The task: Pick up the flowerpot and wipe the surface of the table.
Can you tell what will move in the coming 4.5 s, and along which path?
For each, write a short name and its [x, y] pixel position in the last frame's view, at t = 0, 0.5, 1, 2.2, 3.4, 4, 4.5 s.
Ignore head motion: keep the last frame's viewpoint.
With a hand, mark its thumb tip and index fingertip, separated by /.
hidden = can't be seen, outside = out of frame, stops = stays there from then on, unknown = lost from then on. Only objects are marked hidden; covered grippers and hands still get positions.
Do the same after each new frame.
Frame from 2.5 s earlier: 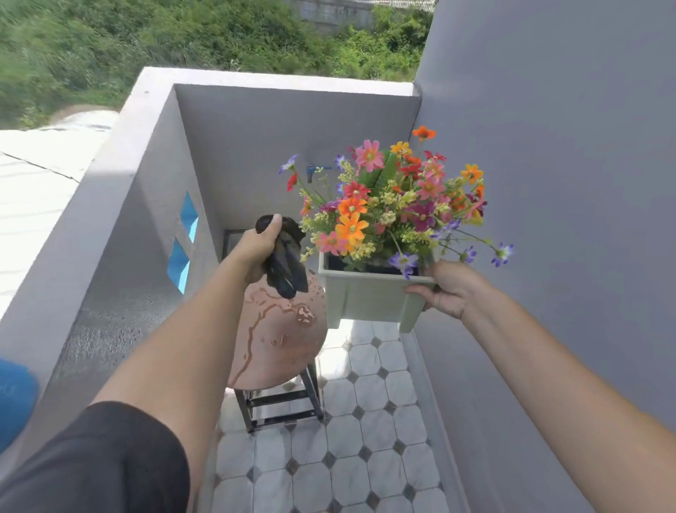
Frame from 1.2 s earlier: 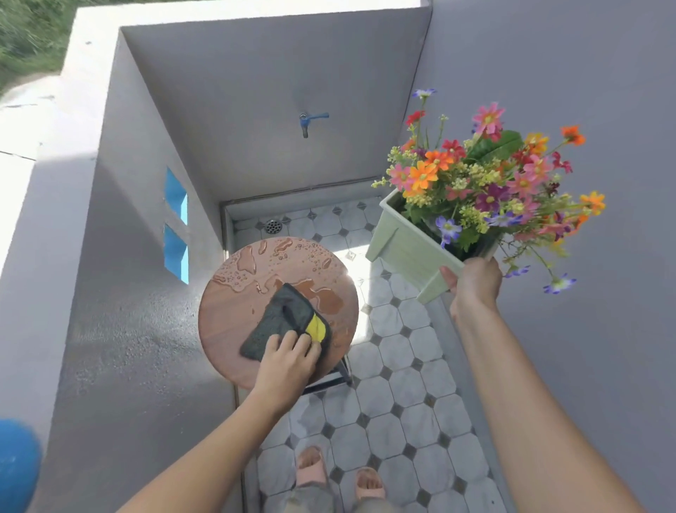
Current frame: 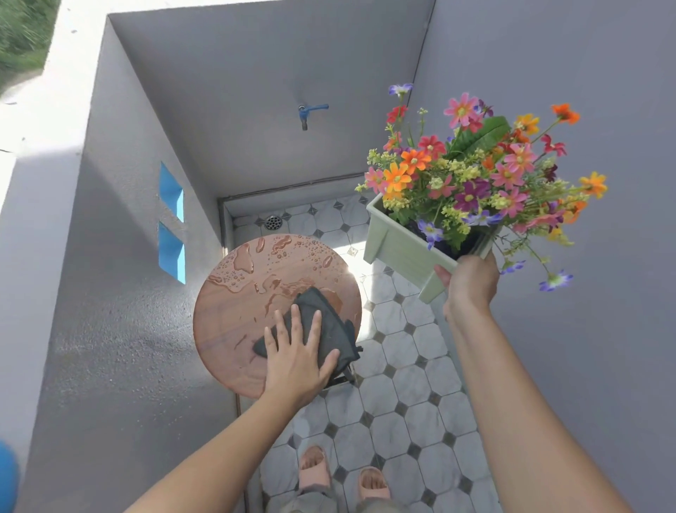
pale green flowerpot with colorful flowers: [452, 212] [443, 199] [431, 212] [419, 218] [438, 210] [447, 199] [443, 200]
dark gray and yellow cloth: [317, 330] [342, 275] [255, 273] [301, 377] [248, 350] [329, 354] [267, 304]
left hand: [337, 345]/[313, 309] [348, 273]/[329, 242] [268, 263]/[214, 254] [283, 420]/[289, 372] [245, 366]/[248, 346] [322, 369]/[331, 348] [271, 319]/[273, 301]
right hand: [469, 270]/[488, 251] [447, 261]/[476, 240] [439, 271]/[466, 252] [431, 281]/[456, 260] [453, 272]/[478, 250] [460, 260]/[483, 241] [456, 259]/[479, 240]

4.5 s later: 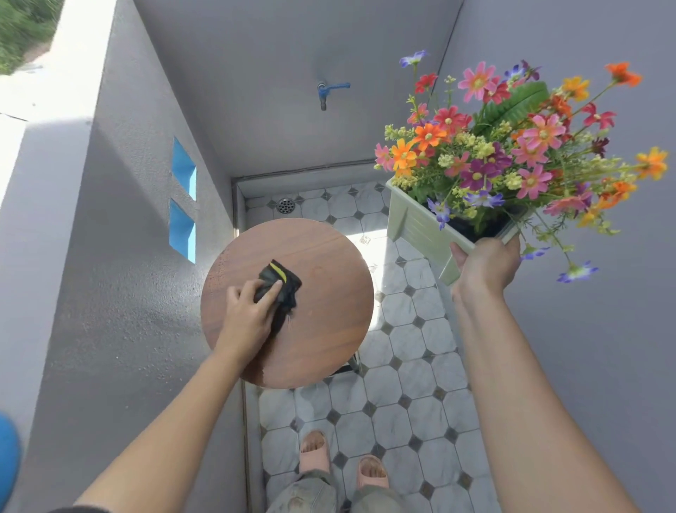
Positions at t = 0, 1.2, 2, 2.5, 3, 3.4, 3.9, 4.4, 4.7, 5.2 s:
pale green flowerpot with colorful flowers: [474, 193] [453, 190] [453, 199] [459, 199] [457, 198] [455, 202] [443, 195] [442, 203] [438, 203] [407, 220]
dark gray and yellow cloth: [278, 292] [225, 264] [253, 325] [313, 358] [321, 256] [237, 276] [297, 341] [324, 256] [348, 334] [324, 395]
left hand: [282, 307]/[285, 289] [223, 274]/[223, 260] [235, 325]/[244, 310] [295, 373]/[308, 355] [313, 269]/[319, 253] [229, 288]/[230, 275] [280, 359]/[286, 340] [314, 267]/[321, 253] [343, 358]/[345, 332] [302, 408]/[325, 385]
right hand: [484, 258]/[510, 238] [465, 254]/[493, 236] [466, 261]/[494, 244] [472, 260]/[501, 242] [473, 261]/[503, 242] [470, 265]/[497, 247] [459, 261]/[484, 238] [458, 266]/[486, 245] [455, 268]/[485, 245] [430, 281]/[454, 248]

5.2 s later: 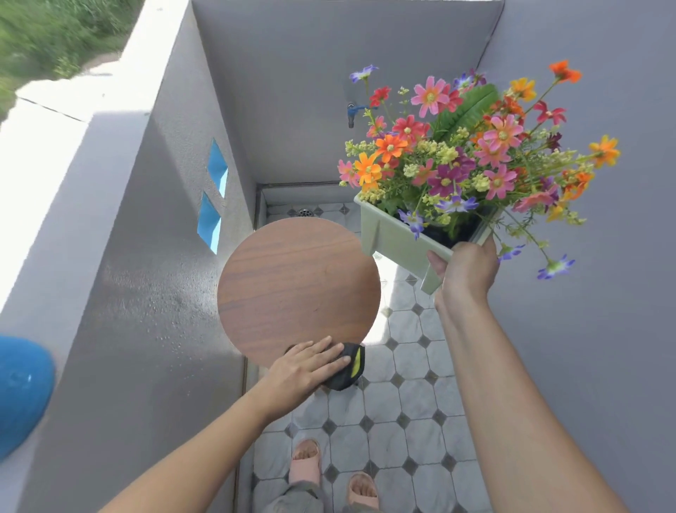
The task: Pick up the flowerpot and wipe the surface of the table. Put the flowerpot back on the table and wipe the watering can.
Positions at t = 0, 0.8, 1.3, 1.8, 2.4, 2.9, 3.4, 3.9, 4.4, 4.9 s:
pale green flowerpot with colorful flowers: [441, 196] [303, 257] [308, 272] [312, 262] [302, 319] stops
dark gray and yellow cloth: [343, 365] [244, 286] [255, 295] [257, 287] [173, 346] outside outside outside outside hidden
left hand: [322, 375]/[346, 356] [246, 262]/[245, 267] [254, 263]/[253, 267] [252, 259]/[253, 269] [148, 331]/[165, 323] outside outside outside unknown
right hand: [458, 257]/[482, 232] [358, 269]/[361, 250] [361, 263]/[350, 242] [363, 246]/[354, 233] [232, 347]/[231, 319] outside outside outside unknown

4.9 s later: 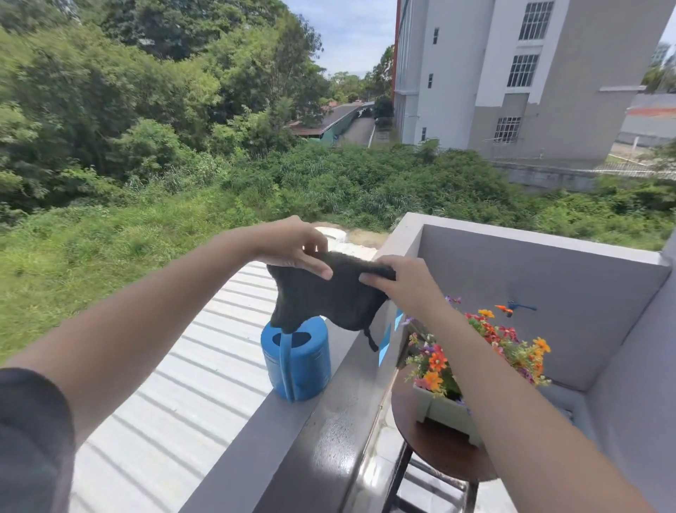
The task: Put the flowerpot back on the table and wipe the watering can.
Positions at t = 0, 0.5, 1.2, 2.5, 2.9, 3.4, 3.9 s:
dark gray and yellow cloth: [327, 290] [294, 306] [298, 328] [393, 229] [618, 244] outside outside
blue watering can: [297, 360] [297, 360] [297, 360] [394, 270] [626, 296] outside outside
left hand: [334, 274]/[318, 267] [287, 282]/[274, 284] [307, 284]/[292, 312] [412, 205]/[401, 211] [646, 220]/[620, 232] outside outside
right hand: [360, 274]/[374, 279] [327, 279]/[326, 279] [321, 308]/[320, 304] [427, 237]/[450, 222] [671, 258]/outside outside outside

